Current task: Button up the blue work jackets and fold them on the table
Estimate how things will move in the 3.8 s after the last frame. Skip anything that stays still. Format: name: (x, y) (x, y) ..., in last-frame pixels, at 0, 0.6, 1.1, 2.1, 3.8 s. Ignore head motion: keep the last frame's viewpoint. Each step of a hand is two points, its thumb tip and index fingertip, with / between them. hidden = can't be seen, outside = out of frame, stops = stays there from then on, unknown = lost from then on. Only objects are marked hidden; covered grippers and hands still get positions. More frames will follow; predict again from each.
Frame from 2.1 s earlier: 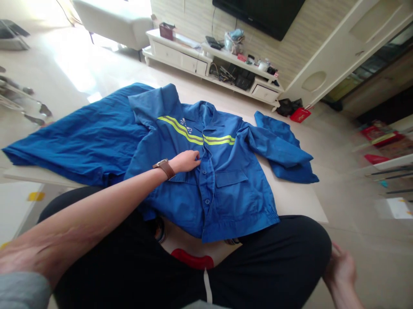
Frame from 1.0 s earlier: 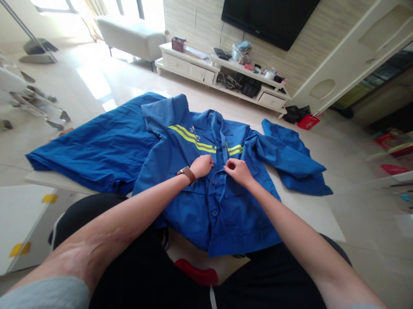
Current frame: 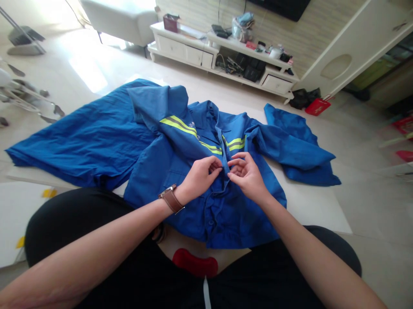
left hand: (221, 169)/(222, 169) (223, 169)/(224, 171) (225, 171)/(219, 170) (222, 168)/(218, 165) (223, 281)/(220, 279)
right hand: (226, 174)/(233, 160) (225, 170)/(227, 167) (222, 173)/(221, 169) (224, 170)/(222, 171) (220, 168)/(223, 172)

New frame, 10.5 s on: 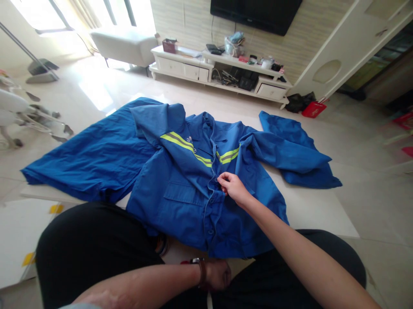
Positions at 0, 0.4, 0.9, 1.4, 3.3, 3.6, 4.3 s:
left hand: (222, 291)/(227, 287) outside/(224, 291) (226, 298)/(224, 286) (225, 297)/(227, 287) (222, 300)/(226, 287) (223, 287)/(225, 276) (216, 292)/(221, 293)

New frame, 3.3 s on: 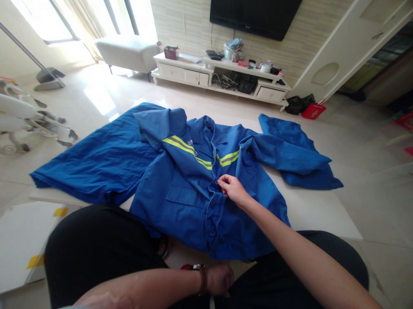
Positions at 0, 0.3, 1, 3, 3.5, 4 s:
left hand: (224, 304)/(228, 291) (225, 291)/(227, 280) (218, 297)/(223, 297) (231, 297)/(232, 289) (230, 285)/(229, 276) (235, 292)/(237, 287)

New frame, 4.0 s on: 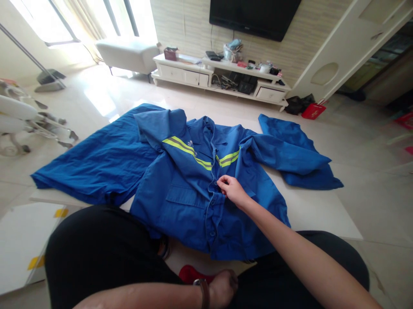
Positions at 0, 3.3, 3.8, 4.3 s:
left hand: (236, 292)/(238, 287) (224, 295)/(227, 294) (226, 296)/(227, 288) unknown

